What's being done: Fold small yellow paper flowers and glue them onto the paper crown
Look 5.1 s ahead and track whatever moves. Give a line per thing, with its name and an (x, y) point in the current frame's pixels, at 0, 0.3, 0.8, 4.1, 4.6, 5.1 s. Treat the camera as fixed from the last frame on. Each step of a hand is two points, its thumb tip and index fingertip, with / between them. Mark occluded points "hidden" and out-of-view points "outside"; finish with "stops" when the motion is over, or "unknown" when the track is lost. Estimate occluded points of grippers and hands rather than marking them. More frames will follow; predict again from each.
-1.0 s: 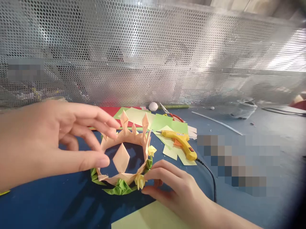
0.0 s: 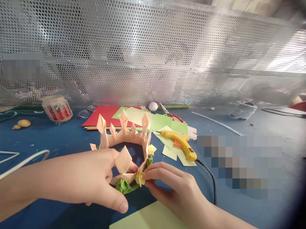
peach paper crown: (124, 156) (124, 156) (124, 156) (123, 141) (127, 142) (128, 137)
small yellow paper flower: (140, 178) (140, 178) (140, 178) (119, 164) (133, 163) hidden
left hand: (124, 204)/(125, 192) (129, 205)/(118, 193) (128, 207)/(130, 196) (110, 130)/(110, 125) (106, 140)/(85, 149) (118, 163)/(129, 168)
right hand: (148, 181)/(141, 185) (148, 180)/(141, 183) (148, 180)/(141, 184) (153, 165)/(148, 167) (150, 172)/(147, 173) (138, 167)/(133, 166)

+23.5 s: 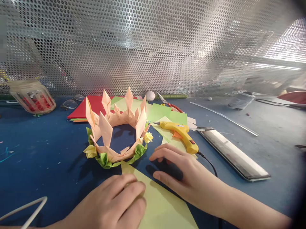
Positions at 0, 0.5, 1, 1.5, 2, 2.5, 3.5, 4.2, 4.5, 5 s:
peach paper crown: (119, 134) (119, 134) (119, 134) (119, 134) (119, 134) (119, 134) (119, 134) (119, 134) (104, 129) (106, 130)
yellow paper sheet: (158, 205) (162, 186) (152, 192) (152, 191) (149, 191) (158, 198) (154, 193) (155, 202) stops
small yellow paper flower: (90, 151) (90, 151) (90, 151) (90, 151) (90, 151) (90, 151) (90, 151) (90, 151) (75, 137) (78, 140)
left hand: (131, 199)/(144, 207) (129, 192)/(137, 208) (138, 191)/(137, 207) (130, 202)/(160, 193) (138, 214)/(146, 202) (138, 205)/(145, 224) outside (146, 226)/(153, 212) (137, 206)/(142, 163) (136, 212)/(150, 178)
right hand: (154, 170)/(149, 165) (241, 211)/(165, 190) (173, 216)/(165, 192) (173, 209)/(159, 196) (172, 197)/(160, 210) (180, 203)/(163, 219) (178, 199)/(166, 218) (176, 204)/(161, 214) (178, 200)/(160, 212) (176, 198)/(161, 212)

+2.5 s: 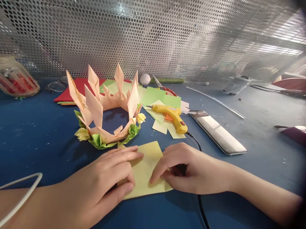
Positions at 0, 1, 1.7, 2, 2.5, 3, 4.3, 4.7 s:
peach paper crown: (108, 114) (108, 114) (108, 114) (91, 110) (93, 112) stops
yellow paper sheet: (144, 170) (141, 167) (142, 174) (141, 175) (140, 175) (141, 175) (145, 162) (146, 161)
small yellow paper flower: (82, 134) (82, 134) (82, 134) (59, 119) (62, 121) stops
left hand: (126, 176)/(132, 190) (132, 212)/(153, 201) (132, 192)/(139, 181) (126, 177)/(131, 143) (125, 182)/(138, 155) (128, 190)/(137, 152) (118, 170)/(146, 173) (105, 184)/(153, 187)
right hand: (164, 173)/(148, 186) (162, 170)/(151, 185) (160, 174)/(147, 182) (163, 171)/(146, 181) (161, 170)/(147, 181) (162, 178)/(146, 182) (156, 171)/(146, 172) (159, 164)/(152, 169)

